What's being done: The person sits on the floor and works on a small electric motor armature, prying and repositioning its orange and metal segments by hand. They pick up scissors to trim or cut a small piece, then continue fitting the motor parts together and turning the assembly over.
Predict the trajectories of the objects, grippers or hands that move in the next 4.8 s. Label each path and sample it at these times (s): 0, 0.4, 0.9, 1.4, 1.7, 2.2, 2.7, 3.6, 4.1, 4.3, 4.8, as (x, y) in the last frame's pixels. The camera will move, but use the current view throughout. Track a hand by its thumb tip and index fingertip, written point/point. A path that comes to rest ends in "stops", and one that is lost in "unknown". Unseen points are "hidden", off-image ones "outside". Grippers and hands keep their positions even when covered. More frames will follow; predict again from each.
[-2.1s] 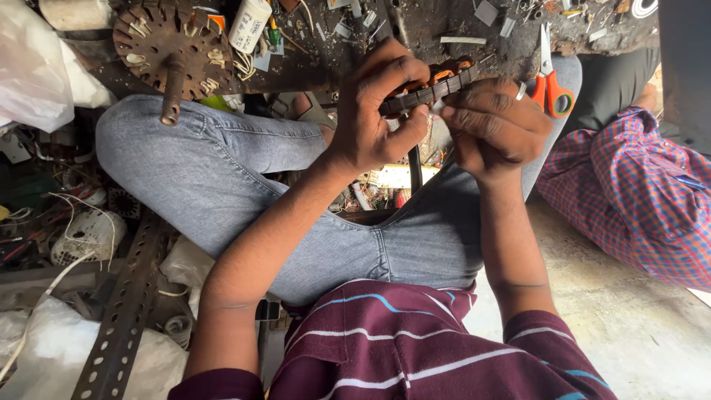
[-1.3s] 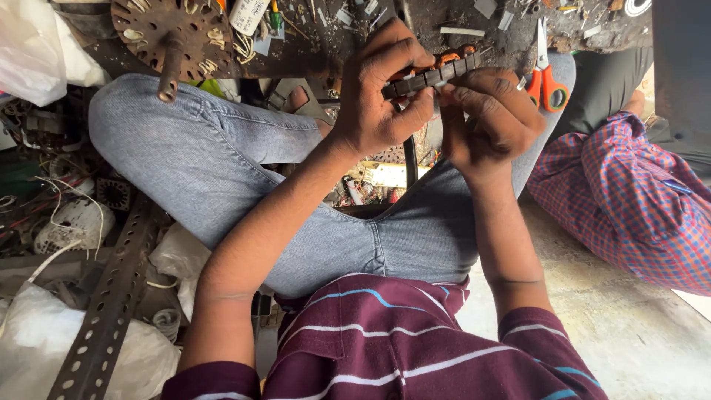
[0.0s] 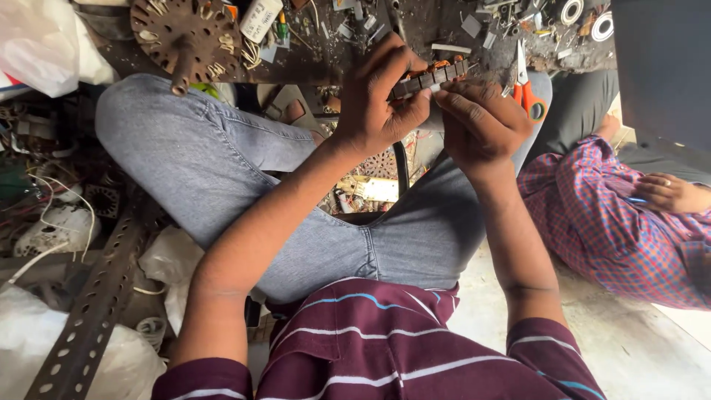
small white insulation piece: (434, 89) (435, 87) (432, 87) (436, 98) (439, 97) (440, 97) (444, 102) (453, 100) (445, 105) (445, 102) (445, 96)
left hand: (426, 91)/(418, 70) (422, 93)/(418, 70) (423, 90)/(421, 69) (427, 102)/(420, 82) (428, 102)/(428, 79) (427, 97)/(428, 77) (428, 101)/(424, 77) (434, 104)/(431, 77) (433, 105)/(431, 80) (432, 107)/(431, 83) (434, 99)/(435, 77)
right hand: (445, 93)/(443, 90) (445, 90)/(449, 90) (442, 91)/(440, 87) (446, 104)/(443, 99) (445, 102)/(446, 99) (447, 100)/(446, 99) (452, 102)/(458, 104) (456, 102)/(463, 104) (446, 105)/(456, 110) (452, 102)/(458, 104) (447, 98)/(455, 97)

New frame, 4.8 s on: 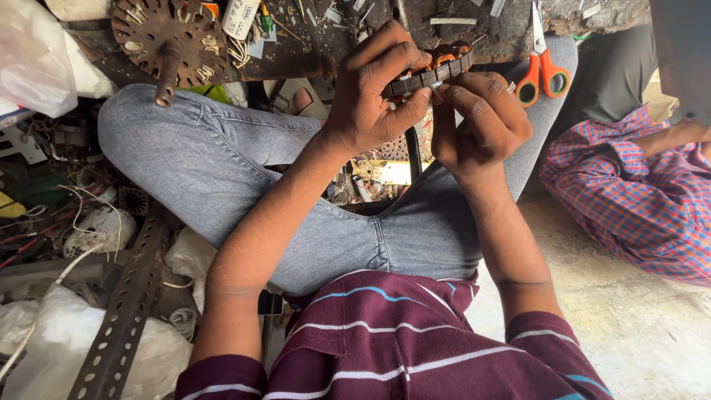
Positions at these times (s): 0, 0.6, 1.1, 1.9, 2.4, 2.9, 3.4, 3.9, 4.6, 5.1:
motor armature with orange copper windings: (429, 73) (423, 74) (412, 69) (413, 87) (415, 84) (419, 84) (423, 84) (425, 94) (423, 80) (432, 79)
small white insulation piece: (435, 86) hidden hidden hidden hidden (430, 95) (435, 93) (436, 105) (433, 111) hidden
left hand: (425, 89)/(424, 65) (419, 82)/(414, 61) (409, 79)/(404, 60) (412, 98)/(401, 78) (415, 95)/(402, 78) (418, 97)/(413, 77) (419, 94)/(417, 77) (429, 114)/(421, 80) (434, 99)/(424, 76) (442, 105)/(423, 62)
right hand: (438, 87)/(445, 87) (444, 97)/(435, 86) (440, 90)/(428, 77) (439, 108)/(424, 95) (438, 107)/(425, 94) (443, 112)/(431, 97) (448, 110)/(432, 94) (440, 116)/(457, 72) (437, 100)/(504, 64) (428, 93)/(488, 41)

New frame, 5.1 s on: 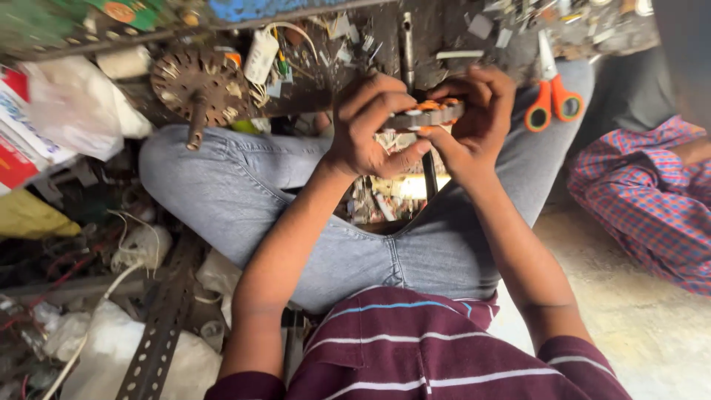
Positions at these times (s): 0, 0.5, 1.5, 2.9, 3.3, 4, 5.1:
motor armature with orange copper windings: (421, 116) (417, 105) (421, 98) (436, 96) (430, 97) (430, 92) (416, 107)
small white insulation piece: hidden hidden hidden (459, 113) (445, 115) (439, 108) (430, 119)
left hand: (429, 142)/(410, 104) (419, 131)/(390, 91) (422, 115)/(402, 84) (426, 114)/(430, 112) (419, 112)/(429, 112) (420, 112)/(428, 107) (408, 114)/(422, 110)
right hand: (420, 126)/(473, 76) (485, 83)/(488, 57) (514, 52)/(513, 45) (463, 118)/(474, 123) (452, 115)/(462, 120) (449, 115)/(456, 113) (441, 125)/(435, 118)

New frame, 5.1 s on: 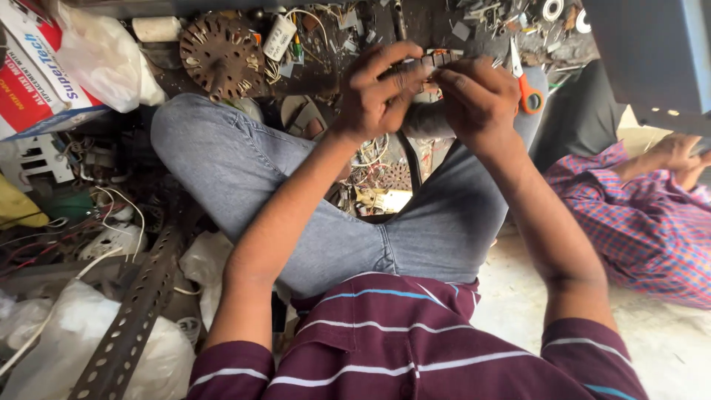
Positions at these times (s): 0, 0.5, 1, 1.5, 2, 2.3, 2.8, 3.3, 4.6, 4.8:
motor armature with orange copper windings: (421, 67) (414, 70) (417, 72) (419, 63) (431, 57) (422, 72) (426, 81) (405, 90) (447, 68) (439, 71)
left hand: (413, 78)/(428, 64) (418, 72)/(415, 28) (424, 79)/(418, 19) (419, 73)/(412, 9) (424, 64)/(427, 15) (417, 70)/(413, 66) (395, 88)/(399, 65) (374, 103)/(368, 78) (419, 78)/(412, 52) (422, 78)/(419, 52)
right hand: (443, 85)/(439, 71) (435, 84)/(429, 76) (440, 80)/(434, 75) (438, 81)/(441, 78) (512, 74)/(514, 69) (474, 111)/(476, 111) (390, 117)/(393, 112) (400, 87)/(408, 75) (436, 53)/(448, 45) (408, 87)/(417, 72)

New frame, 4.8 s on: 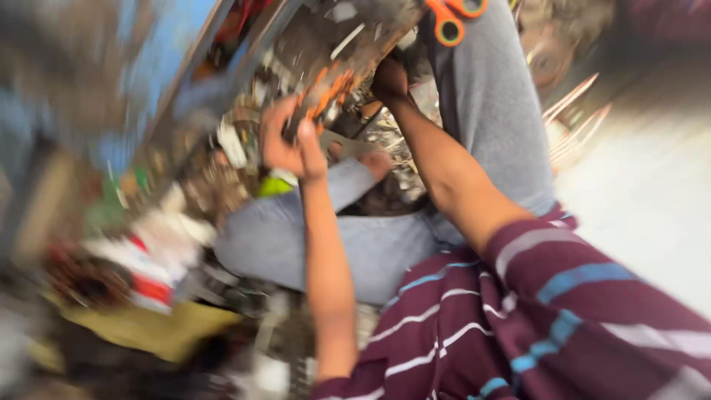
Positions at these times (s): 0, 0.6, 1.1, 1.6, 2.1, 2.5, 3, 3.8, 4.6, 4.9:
motor armature with orange copper windings: (319, 100) (323, 138) (319, 131) (316, 132) (318, 126) stops
small white insulation piece: hidden (382, 152) (340, 119) (337, 129) (328, 127) (348, 118) (336, 116) (336, 118) (332, 124) (325, 123)
left hand: (307, 121)/(294, 101) (326, 147)/(313, 127) (325, 143)/(314, 127) (323, 142)/(310, 122) (327, 134)/(308, 119) (326, 136)/(312, 122) (326, 136)/(314, 119) (324, 133)/(311, 120) (329, 131)/(313, 119) (329, 127)/(310, 116)
right hand: (370, 70)/(367, 52) (389, 147)/(391, 146) (342, 118)/(340, 116) (342, 127)/(341, 126) (333, 124)/(335, 126) (353, 115)/(357, 111) (345, 112)/(337, 109) (343, 114)/(339, 118) (336, 118)/(338, 117) (333, 118)/(327, 120)

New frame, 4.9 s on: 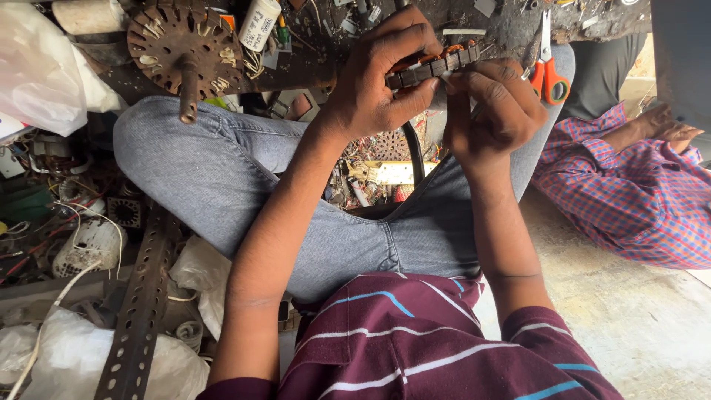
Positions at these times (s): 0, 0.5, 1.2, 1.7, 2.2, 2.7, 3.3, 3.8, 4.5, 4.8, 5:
motor armature with orange copper windings: (433, 67) (428, 68) (427, 73) (424, 76) (433, 93) (436, 82) (450, 86) (454, 99) (413, 138) hidden hidden
orange-handled scissors: (545, 60) (545, 60) (545, 60) (545, 60) (545, 60) (545, 60) (545, 60) (545, 60) (518, 79) hidden hidden
small white insulation piece: (446, 77) (439, 76) hidden hidden (444, 106) (441, 115) (446, 112) (438, 109) hidden hidden hidden
left hand: (433, 80)/(432, 53) (429, 81)/(428, 58) (428, 81)/(421, 64) (421, 83)/(415, 61) (431, 116)/(426, 79) (442, 115)/(427, 83) (445, 109)/(436, 79) (439, 114)/(418, 75) (257, 282)/(234, 272) (153, 362)/(150, 361) (174, 361)/(165, 363)
right hand: (452, 78)/(458, 78) (450, 80)/(451, 82) (453, 81)/(451, 82) (443, 90)/(440, 84) (444, 115)/(463, 71) (450, 115)/(504, 74) (457, 110)/(517, 82) (447, 95)/(480, 48) (516, 98)/(539, 85) unknown

